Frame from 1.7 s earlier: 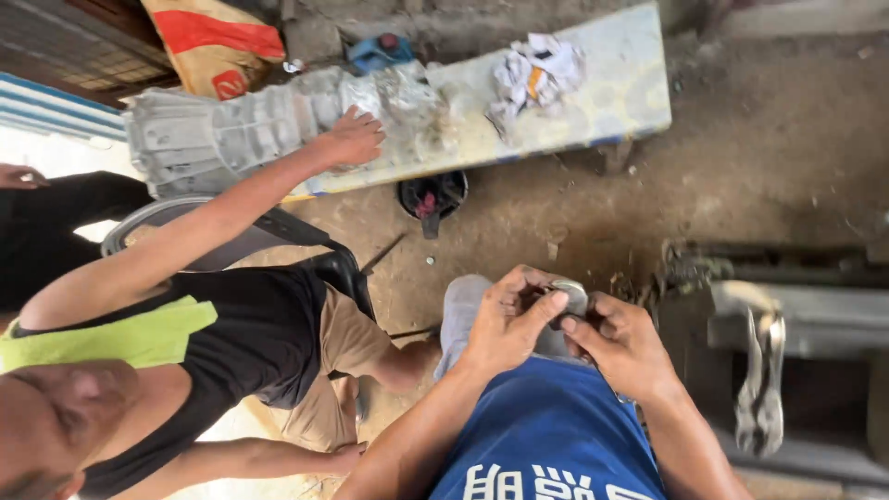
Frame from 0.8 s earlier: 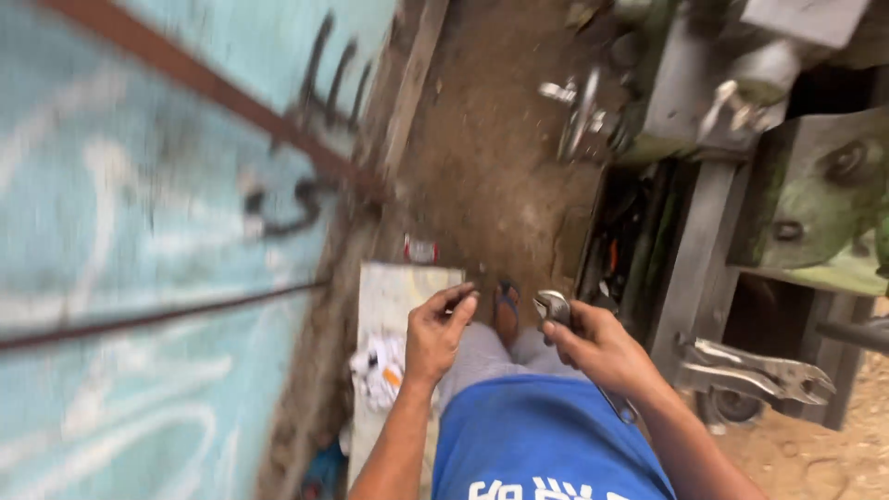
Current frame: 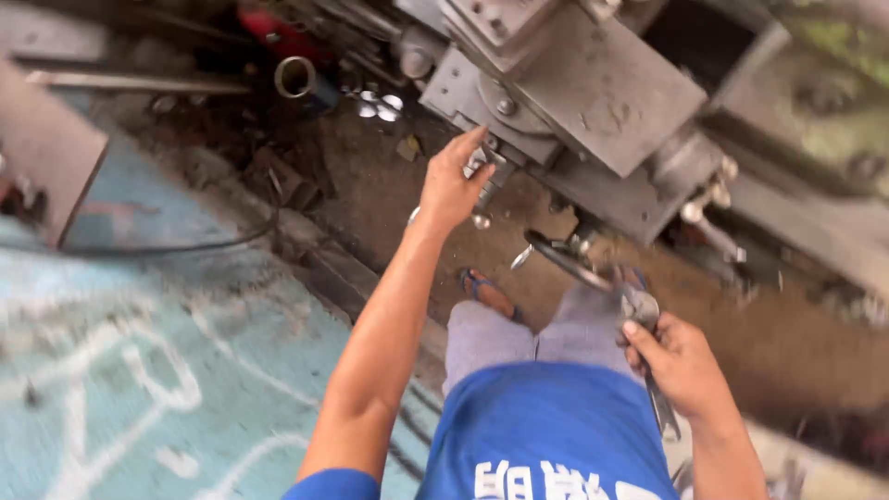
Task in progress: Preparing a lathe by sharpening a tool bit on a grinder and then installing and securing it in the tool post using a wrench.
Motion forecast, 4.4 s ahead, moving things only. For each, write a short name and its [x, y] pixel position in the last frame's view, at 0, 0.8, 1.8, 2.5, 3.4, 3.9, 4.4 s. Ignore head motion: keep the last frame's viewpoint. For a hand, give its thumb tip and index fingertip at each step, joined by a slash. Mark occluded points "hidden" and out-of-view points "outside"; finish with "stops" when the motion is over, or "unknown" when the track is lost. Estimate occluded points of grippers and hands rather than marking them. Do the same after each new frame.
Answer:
adjustable wrench: [640, 317] [523, 287] [460, 346] [462, 286] [434, 198] [445, 265] [451, 273]
small dark hex key: [485, 144] [477, 152] [487, 153] [478, 161] [420, 108] [487, 155] [478, 133]
left hand: [490, 166]/[487, 127] [477, 165]/[483, 155] [484, 165]/[489, 158] [483, 169]/[490, 163] [425, 125]/[421, 121] [489, 163]/[489, 155] [482, 147]/[481, 140]
right hand: [628, 324]/[626, 340] [505, 286]/[505, 292] [453, 337]/[446, 341] [448, 284]/[441, 298] [408, 194]/[474, 171] [431, 256]/[458, 258] [431, 263]/[480, 254]

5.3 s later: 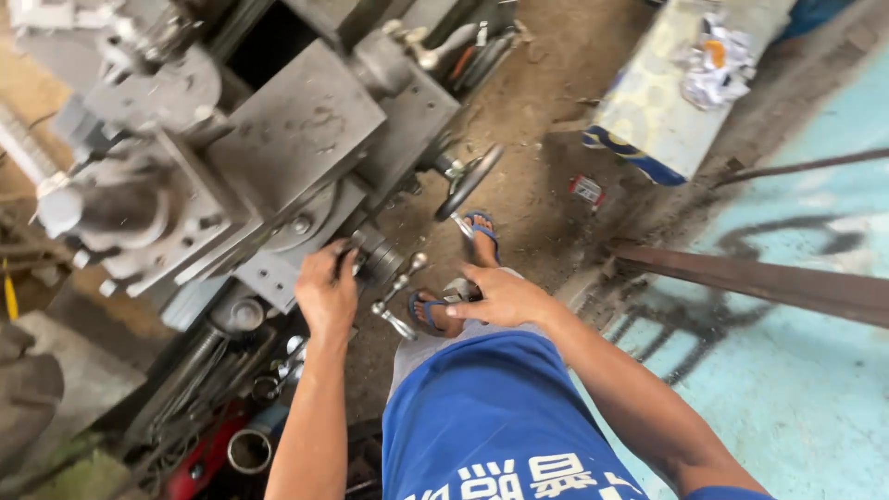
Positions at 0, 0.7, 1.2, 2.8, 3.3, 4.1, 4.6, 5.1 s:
adjustable wrench: [464, 292] [481, 286] [487, 289] outside outside [406, 229] [519, 169] [610, 121]
right hand: [445, 309]/[457, 266] [462, 302]/[484, 298] [474, 301]/[487, 300] outside outside [415, 227]/[370, 223] outside [612, 79]/[618, 109]

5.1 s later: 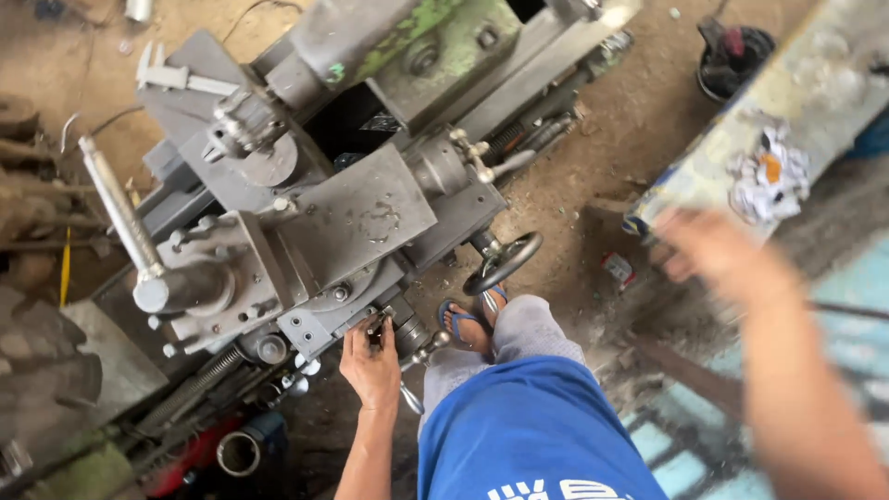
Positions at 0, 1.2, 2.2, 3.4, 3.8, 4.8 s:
adjustable wrench: [658, 244] [405, 312] [396, 319] [408, 314] [422, 371] [422, 340]
small dark hex key: [375, 322] [396, 320] hidden hidden [318, 338] [388, 316]
left hand: [388, 318]/[376, 315] [385, 318]/[388, 316] [380, 329]/[387, 316] [385, 322]/[389, 309] [334, 338]/[328, 332] [387, 322]/[383, 313]
right hand: [668, 208]/[669, 232] [407, 333]/[424, 333] [404, 336]/[416, 326] [413, 330]/[435, 322] [405, 394]/[398, 326] [422, 351]/[428, 351]

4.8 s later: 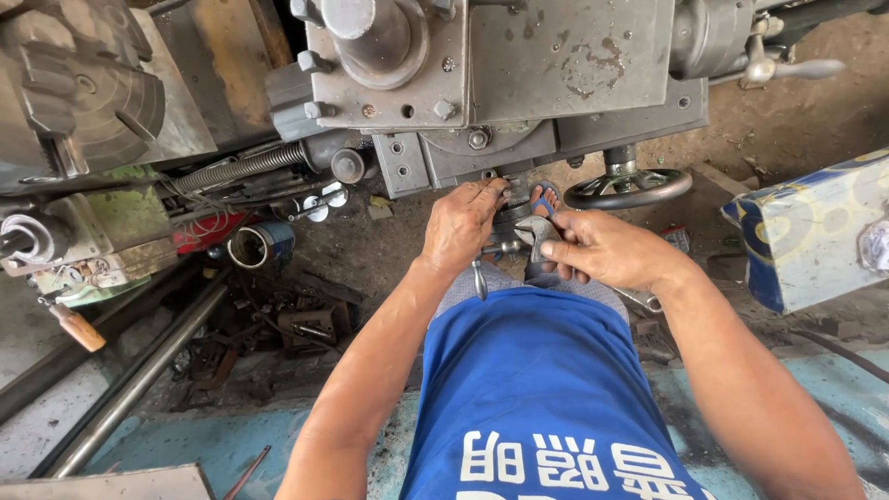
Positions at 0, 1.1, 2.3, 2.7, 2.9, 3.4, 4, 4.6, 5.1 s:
adjustable wrench: [543, 236] [527, 193] [518, 210] [516, 227] [513, 228] [511, 210] [498, 215] [525, 230] [530, 203]
small dark hex key: [506, 192] [503, 197] [499, 172] [501, 180] [502, 181] [505, 176] [508, 208] [504, 200] [499, 193]
left hand: [501, 198]/[501, 186] [502, 196]/[504, 183] [507, 186]/[504, 179] [496, 199]/[494, 188] [488, 207]/[487, 191] [508, 195]/[504, 174] [477, 212]/[462, 216] [498, 200]/[503, 184] [492, 204]/[504, 206]
right hand: [543, 249]/[539, 251] [529, 199]/[539, 204] [511, 221]/[503, 197] [507, 240]/[505, 212] [504, 242]/[504, 212] [491, 215]/[498, 201] [492, 212]/[485, 220] [516, 232]/[518, 252] [522, 217]/[555, 221]

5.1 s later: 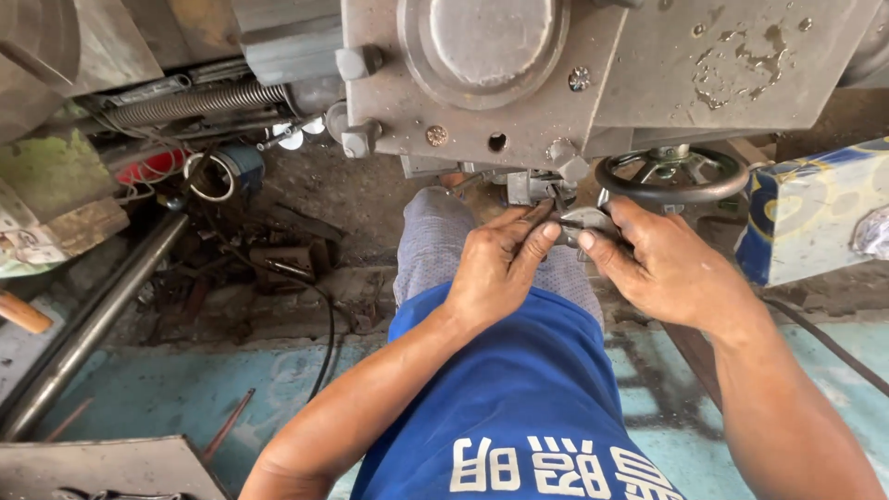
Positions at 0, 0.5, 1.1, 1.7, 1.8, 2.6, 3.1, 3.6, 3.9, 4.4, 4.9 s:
adjustable wrench: [592, 225] [591, 220] [589, 225] [570, 238] [566, 246] [559, 239] [562, 229] [553, 235] [546, 246] [606, 245] [587, 214]
small dark hex key: [558, 211] [562, 213] [559, 202] [556, 191] [559, 190] [569, 176] [567, 174] [553, 181] [554, 188] [554, 199] [554, 212]
left hand: [553, 232]/[558, 222] [566, 224]/[564, 204] [565, 225]/[564, 247] [556, 241]/[552, 203] [561, 229]/[552, 197] [579, 200]/[568, 180] [573, 200]/[562, 186] [560, 229]/[540, 202] [565, 235]/[539, 222] [541, 195]/[525, 223] [554, 218]/[568, 231]
right hand: [581, 243]/[619, 251] [583, 234]/[615, 238] [583, 242]/[587, 243] [563, 255]/[571, 247] [560, 256]/[567, 251] [541, 241]/[544, 256] [548, 230]/[532, 239] [536, 238]/[514, 239] [511, 252]/[497, 259] [595, 248]/[579, 279] [579, 233]/[627, 248]

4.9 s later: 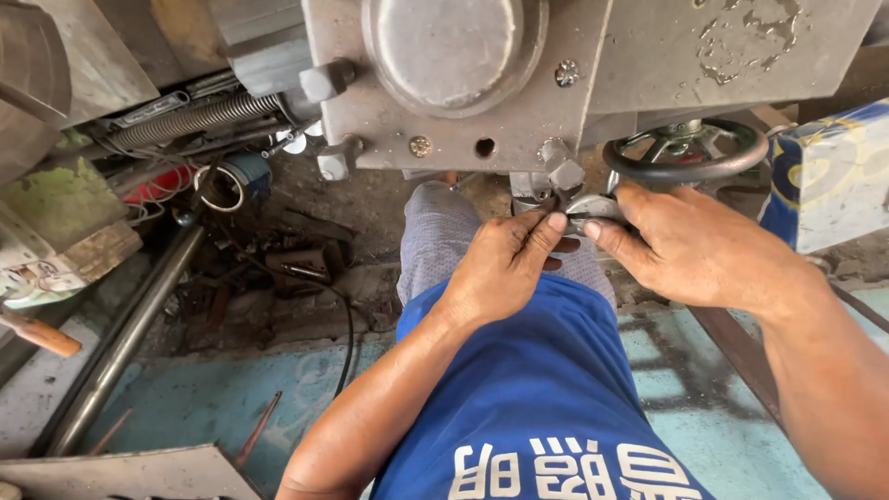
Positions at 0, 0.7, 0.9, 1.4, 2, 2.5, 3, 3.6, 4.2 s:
adjustable wrench: [596, 211] [600, 215] [599, 209] [603, 216] [588, 228] [577, 242] [577, 237] stops
small dark hex key: [561, 212] hidden hidden hidden [568, 185] [571, 178] [561, 182] [562, 179] hidden
left hand: [561, 221]/[577, 230] [570, 222]/[579, 237] [568, 221]/[575, 231] [574, 223]/[583, 242] [578, 207]/[577, 199] [580, 214]/[565, 194] [576, 210]/[562, 198] [582, 214]/[554, 204] [573, 219]/[535, 219]
right hand: [588, 231]/[640, 243] [589, 235]/[628, 230] [587, 229]/[634, 228] [609, 237]/[633, 237] [586, 246]/[609, 244] [579, 256]/[586, 246] [569, 249]/[566, 251] [566, 231]/[540, 240] [531, 226]/[516, 241]

